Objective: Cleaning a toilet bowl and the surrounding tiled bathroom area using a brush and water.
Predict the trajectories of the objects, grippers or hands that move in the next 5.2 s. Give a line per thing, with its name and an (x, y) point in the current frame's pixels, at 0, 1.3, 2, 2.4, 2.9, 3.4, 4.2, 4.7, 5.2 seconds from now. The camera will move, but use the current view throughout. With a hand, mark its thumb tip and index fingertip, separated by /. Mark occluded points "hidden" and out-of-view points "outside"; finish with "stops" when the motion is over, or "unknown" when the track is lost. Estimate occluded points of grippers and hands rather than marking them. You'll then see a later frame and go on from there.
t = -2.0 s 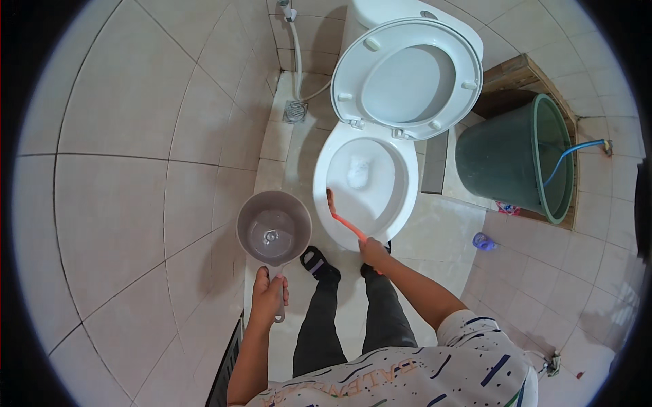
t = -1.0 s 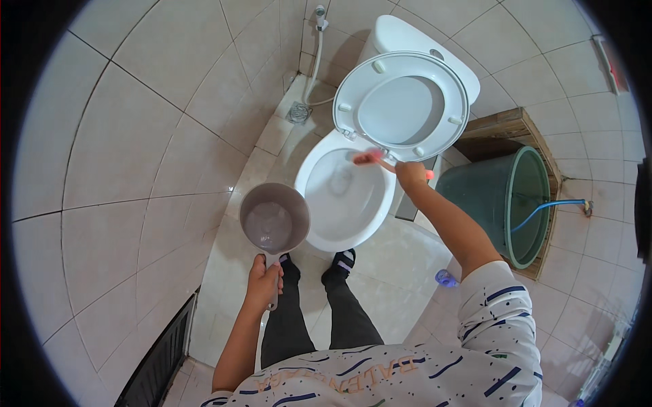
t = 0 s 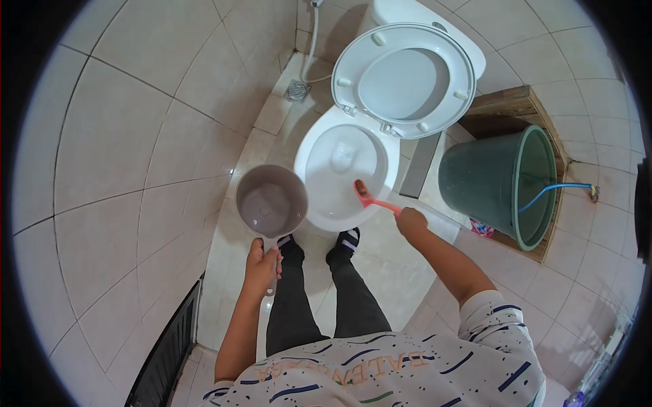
gray-brown plastic water dipper: (272, 205) (256, 210) (249, 215) (233, 217) (248, 209) (266, 209) (343, 256) (370, 240) (358, 204)
coral-pink long-handled toilet brush: (382, 203) (371, 234) (361, 226) (325, 160) (333, 188) (355, 201) (361, 204) (409, 200) (384, 182)
left hand: (276, 249)/(271, 249) (261, 254)/(259, 251) (255, 255)/(253, 253) (241, 261)/(239, 259) (251, 252)/(250, 250) (265, 254)/(259, 253) (350, 291)/(346, 293) (371, 275)/(369, 276) (359, 241)/(354, 232)
right hand: (395, 215)/(404, 221) (390, 255)/(399, 260) (377, 244)/(386, 248) (321, 169)/(318, 175) (340, 205)/(344, 213) (369, 213)/(374, 215) (365, 210)/(366, 206) (413, 219)/(408, 225) (386, 187)/(381, 198)

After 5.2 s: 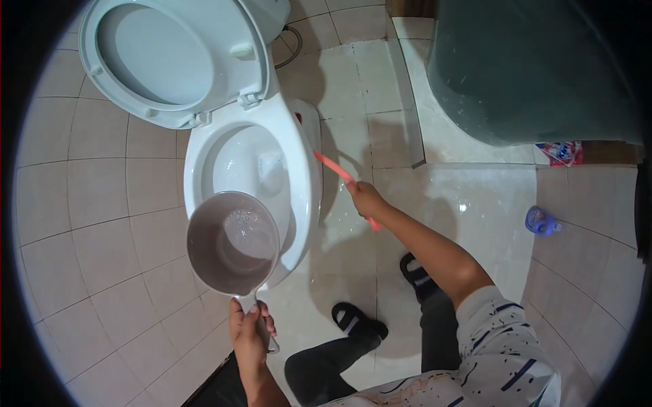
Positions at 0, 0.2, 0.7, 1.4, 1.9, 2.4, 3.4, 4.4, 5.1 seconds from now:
gray-brown plastic water dipper: (233, 247) (236, 238) (236, 260) (239, 255) (206, 302) (216, 327) (237, 315) (248, 307) (250, 306)
coral-pink long-handled toilet brush: (338, 171) (330, 146) (331, 143) (328, 140) (329, 134) (349, 162) (350, 222) (346, 204) (347, 191)
left hand: (254, 309)/(250, 295) (257, 303)/(253, 284) (251, 318)/(253, 308) (258, 336)/(247, 308) (225, 362)/(237, 363) (231, 368)/(238, 365) (241, 350)/(249, 349) (248, 332)/(256, 333) (250, 333)/(258, 334)
right hand: (343, 177)/(351, 197) (339, 159)/(344, 171) (338, 151)/(342, 156) (344, 156)/(344, 149) (344, 147)/(347, 145) (359, 175)/(363, 183) (367, 231)/(371, 229) (358, 217)/(363, 228) (354, 204)/(358, 212)

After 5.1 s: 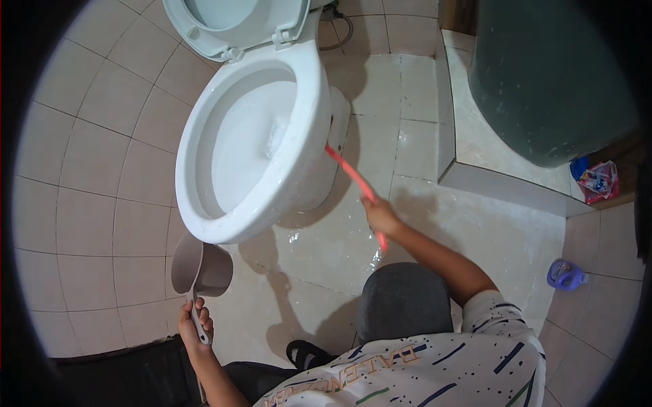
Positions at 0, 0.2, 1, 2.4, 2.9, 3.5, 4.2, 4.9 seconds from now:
gray-brown plastic water dipper: (201, 270) (201, 271) (207, 272) (206, 272) (191, 281) (183, 287) (154, 274) (183, 243)
coral-pink long-handled toilet brush: (359, 180) (355, 195) (349, 209) (356, 195) (351, 209) (344, 198) (283, 238) (267, 217)
left hand: (187, 301)/(195, 307) (191, 300)/(199, 306) (192, 303)/(199, 308) (193, 299)/(200, 306) (185, 305)/(193, 311) (181, 308)/(188, 315) (157, 273)/(164, 272) (190, 245)/(195, 244)
right hand: (363, 197)/(365, 210) (360, 211)/(361, 218) (363, 228)/(365, 243) (369, 213)/(373, 227) (389, 226)/(393, 215) (360, 210)/(377, 199) (292, 253)/(298, 241) (266, 224)/(268, 235)

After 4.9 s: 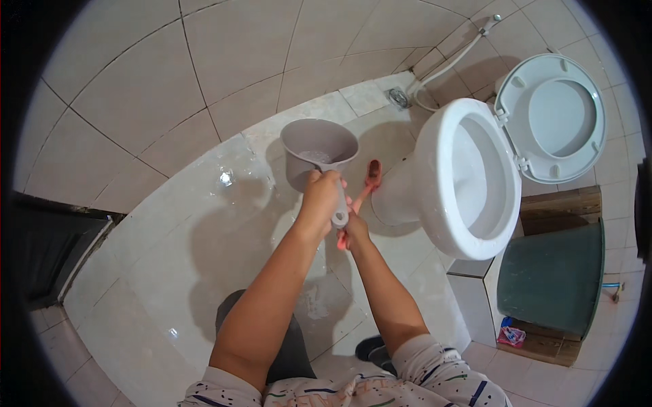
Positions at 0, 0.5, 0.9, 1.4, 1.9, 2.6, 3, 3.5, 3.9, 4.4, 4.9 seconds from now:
gray-brown plastic water dipper: (319, 154) (297, 148) (291, 148) (305, 153) (300, 150) (310, 152) (316, 153) (301, 154) (317, 160) (334, 166) (330, 175)
coral-pink long-handled toilet brush: (360, 199) (369, 184) (398, 163) (391, 170) (403, 182) (395, 231) (406, 247) (394, 234) (403, 244) (416, 251) (386, 226)
left hand: (337, 173)/(338, 176) (315, 181)/(314, 183) (317, 177)/(314, 180) (331, 180)/(327, 185) (326, 176)/(323, 180) (336, 175)/(334, 176) (340, 175)/(338, 178) (328, 172)/(326, 174) (338, 179)/(337, 180) (353, 186)/(352, 188) (354, 193)/(353, 193)
right hand: (351, 203)/(344, 212) (362, 188)/(357, 197) (394, 162)/(387, 170) (384, 173)/(375, 183) (394, 192)/(386, 204) (384, 262)/(381, 272) (392, 281)/(391, 288) (383, 262)/(380, 273) (394, 277)/(392, 287) (411, 285)/(409, 292) (373, 244)/(370, 254)

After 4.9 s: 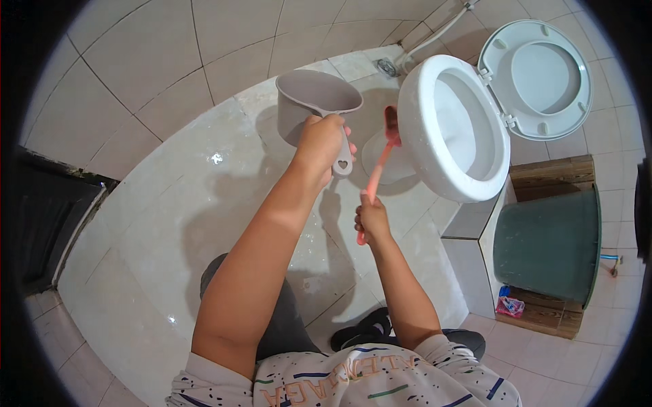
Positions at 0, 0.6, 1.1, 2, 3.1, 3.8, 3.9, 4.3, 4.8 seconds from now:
gray-brown plastic water dipper: (317, 105) (292, 98) (306, 103) (353, 198) (398, 223) (380, 231) (380, 229) (373, 232) (357, 245)
coral-pink long-handled toilet brush: (376, 174) (363, 168) (401, 209) (421, 211) (444, 212) (393, 219) (397, 219) (450, 210) (442, 183)
left hand: (340, 119)/(340, 123) (321, 110)/(322, 118) (328, 118)/(326, 122) (329, 221)/(324, 230) (378, 256)/(370, 258) (360, 262)/(353, 262) (360, 262)/(352, 260) (354, 265)/(348, 267) (344, 286)/(345, 292)
right hand: (363, 192)/(361, 203) (359, 162)/(357, 172) (409, 230)/(411, 245) (432, 232)/(437, 234) (440, 220)/(429, 230) (392, 235)/(375, 245) (396, 237)/(381, 245) (452, 219)/(447, 225) (442, 188)/(431, 197)

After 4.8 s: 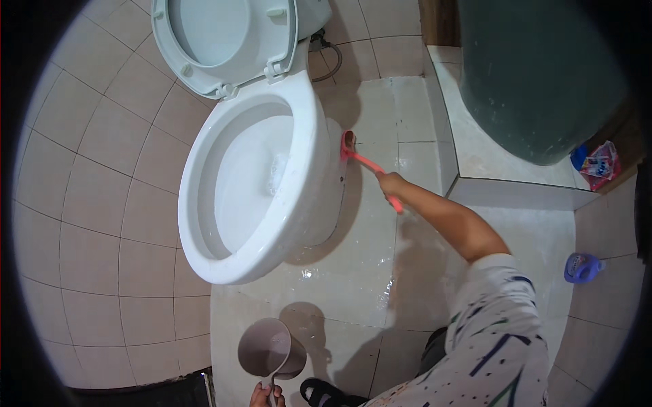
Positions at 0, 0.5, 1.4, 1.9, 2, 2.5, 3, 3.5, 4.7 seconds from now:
gray-brown plastic water dipper: (271, 350) (278, 344) (309, 316) (323, 307) (320, 305) (325, 310) (317, 317) (316, 322) (311, 330)
coral-pink long-handled toilet brush: (373, 167) (349, 140) (355, 137) (351, 143) (355, 168) (346, 175) (357, 184) (362, 186) (359, 146)
left hand: (265, 386)/(274, 389) (266, 381)/(276, 388) (301, 357)/(307, 362) (310, 349)/(316, 355) (310, 349)/(317, 357) (316, 353)/(323, 360) (307, 360)/(317, 369) (307, 364)/(317, 373) (306, 368)/(316, 376)
right hand: (377, 171)/(382, 189) (351, 142)/(354, 154) (362, 148)/(365, 156) (361, 156)/(362, 167) (365, 176)/(366, 186) (349, 185)/(350, 197) (364, 199)/(366, 209) (367, 196)/(367, 200) (363, 158)/(370, 163)

